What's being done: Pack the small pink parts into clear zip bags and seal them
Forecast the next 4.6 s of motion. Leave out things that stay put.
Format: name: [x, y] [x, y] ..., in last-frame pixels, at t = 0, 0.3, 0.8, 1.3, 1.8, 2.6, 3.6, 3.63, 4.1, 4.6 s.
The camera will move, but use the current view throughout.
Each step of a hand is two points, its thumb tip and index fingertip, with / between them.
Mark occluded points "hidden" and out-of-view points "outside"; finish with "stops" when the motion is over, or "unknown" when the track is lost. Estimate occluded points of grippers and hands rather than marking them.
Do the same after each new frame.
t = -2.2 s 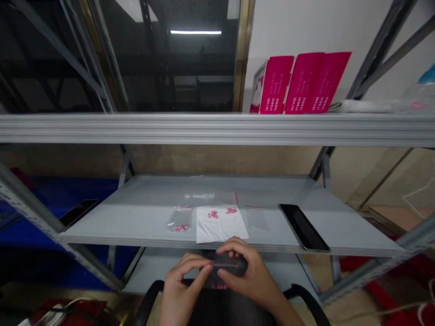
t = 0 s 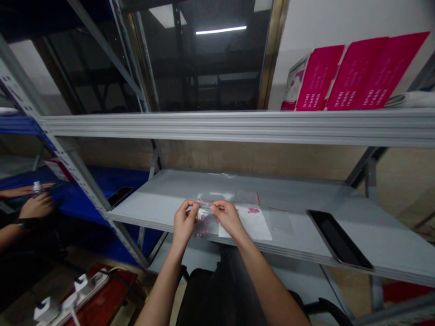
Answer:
clear zip bag: [205, 220] [205, 207] [211, 213] [204, 210] stops
clear zip bag: [281, 222] [281, 222] [286, 222] [260, 224] [248, 254] [246, 269] [239, 266] [239, 265] [239, 253] [248, 251]
left hand: [198, 203]/[199, 207] [201, 194]/[198, 193] [217, 210]/[217, 203] [258, 233]/[254, 226] [235, 243]/[234, 249] [244, 263]/[243, 284] [249, 286]/[243, 254] [249, 285]/[242, 253] [243, 262]/[238, 245] [255, 262]/[246, 241]
right hand: [210, 207]/[208, 210] [214, 192]/[214, 191] [281, 221]/[280, 220] [263, 234]/[255, 228] [257, 248]/[254, 253] [242, 267]/[245, 282] [249, 265]/[252, 270] [248, 262]/[252, 269] [259, 235]/[254, 230] [263, 213]/[258, 212]

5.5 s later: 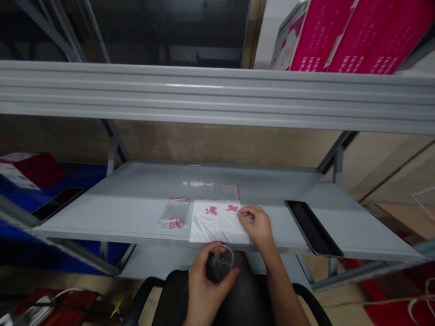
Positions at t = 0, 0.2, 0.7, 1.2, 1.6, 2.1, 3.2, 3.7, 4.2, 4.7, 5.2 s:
clear zip bag: [222, 262] [223, 263] [221, 260] [224, 266] [221, 263] [222, 263] [218, 265] [231, 264] [221, 268] [220, 272] [217, 273]
left hand: [228, 265]/[221, 246] [229, 266]/[222, 247] [228, 262]/[221, 245] [229, 273]/[221, 250] [226, 267]/[219, 246] [227, 270]/[219, 248] [225, 268]/[216, 250] [223, 277]/[228, 268] [209, 258]/[211, 256] [210, 258]/[211, 264] [212, 263]/[215, 271]
right hand: [241, 213]/[238, 216] [240, 210]/[238, 213] [230, 239]/[228, 244] [241, 208]/[236, 207] [238, 213]/[236, 215] [241, 212]/[238, 213] [224, 271]/[221, 268] [233, 245]/[234, 242] [233, 260]/[232, 245] [229, 268]/[223, 249] [223, 266]/[219, 269]

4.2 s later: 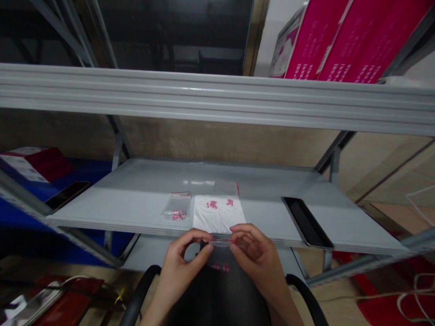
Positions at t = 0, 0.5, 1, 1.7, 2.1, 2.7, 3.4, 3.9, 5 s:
clear zip bag: [220, 254] [220, 257] [216, 258] [216, 254] [204, 248] [170, 213] [174, 208] [176, 205] [176, 205]
clear zip bag: hidden hidden hidden [226, 189] [226, 189] [226, 189] [226, 189] [229, 185] [223, 251]
left hand: [209, 244]/[211, 242] [210, 243]/[211, 248] [212, 248]/[215, 254] [206, 247]/[209, 254] [190, 237]/[192, 242] [154, 198]/[155, 199] [186, 184]/[185, 177] [222, 181]/[221, 178] [221, 244]/[217, 264]
right hand: [231, 245]/[231, 232] [227, 252]/[222, 235] [222, 251]/[219, 252] [222, 247]/[220, 251] [212, 235]/[211, 240] [182, 197]/[174, 200] [244, 188]/[235, 184] [239, 187]/[234, 181] [217, 255]/[224, 262]

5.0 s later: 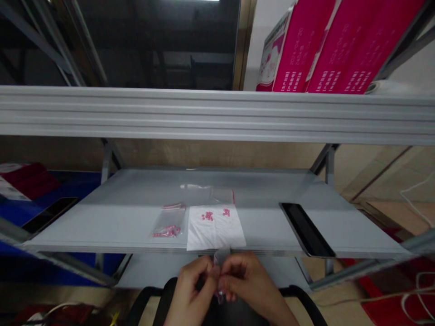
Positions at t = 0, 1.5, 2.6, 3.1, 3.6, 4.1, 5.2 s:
clear zip bag: [220, 274] [208, 258] [200, 255] [201, 257] [197, 259] [196, 261] [212, 265]
left hand: [217, 265]/[213, 289] [213, 261]/[204, 245] [208, 256]/[200, 242] [208, 258]/[200, 242] [206, 258]/[199, 243] [205, 260]/[197, 243] [206, 258]/[204, 264]
right hand: [213, 279]/[221, 286] [216, 221]/[214, 222] [214, 218]/[211, 222] [214, 219]/[212, 222] [206, 238]/[203, 239] [207, 217]/[203, 219] [221, 257]/[224, 253]

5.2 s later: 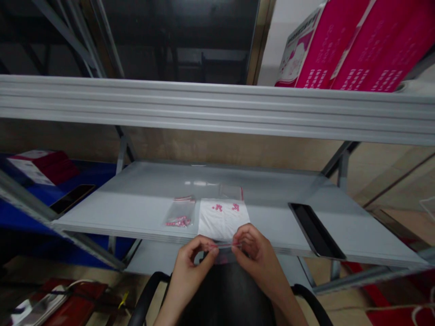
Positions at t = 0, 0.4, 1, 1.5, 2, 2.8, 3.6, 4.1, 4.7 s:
clear zip bag: [180, 213] [180, 213] [180, 213] [180, 213] [180, 213] [180, 213] [159, 211] [166, 209] [166, 209]
clear zip bag: [224, 253] [224, 253] [221, 261] [219, 258] [215, 259] [213, 220] [189, 217] [191, 213] [191, 213]
left hand: [217, 247]/[215, 253] [212, 247]/[212, 251] [215, 251]/[215, 259] [213, 249]/[213, 254] [211, 242]/[207, 256] [183, 215]/[188, 209] [189, 204]/[195, 196] [229, 190]/[227, 185] [224, 190]/[230, 193]
right hand: [231, 247]/[235, 244] [234, 245]/[243, 245] [224, 257]/[220, 255] [223, 249]/[223, 255] [220, 244]/[220, 249] [222, 212]/[221, 212] [226, 195]/[216, 189] [239, 187]/[238, 187] [245, 196]/[243, 198]

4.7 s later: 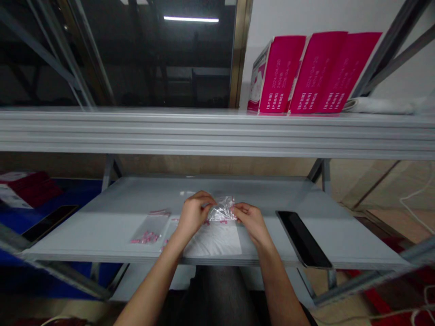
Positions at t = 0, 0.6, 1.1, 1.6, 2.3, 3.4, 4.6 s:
clear zip bag: [222, 211] [204, 278] [207, 277] [205, 279] [207, 271] [205, 263] [206, 266]
left hand: [210, 204]/[216, 207] [210, 276]/[200, 296] [201, 289]/[197, 302] [212, 293]/[213, 261] [214, 279]/[210, 256] [212, 273]/[206, 250] [213, 275]/[207, 252]
right hand: [231, 209]/[230, 211] [200, 288]/[210, 293] [215, 284]/[219, 291] [218, 277]/[221, 284] [230, 226]/[230, 231] [229, 222]/[228, 225] [224, 220]/[224, 223]

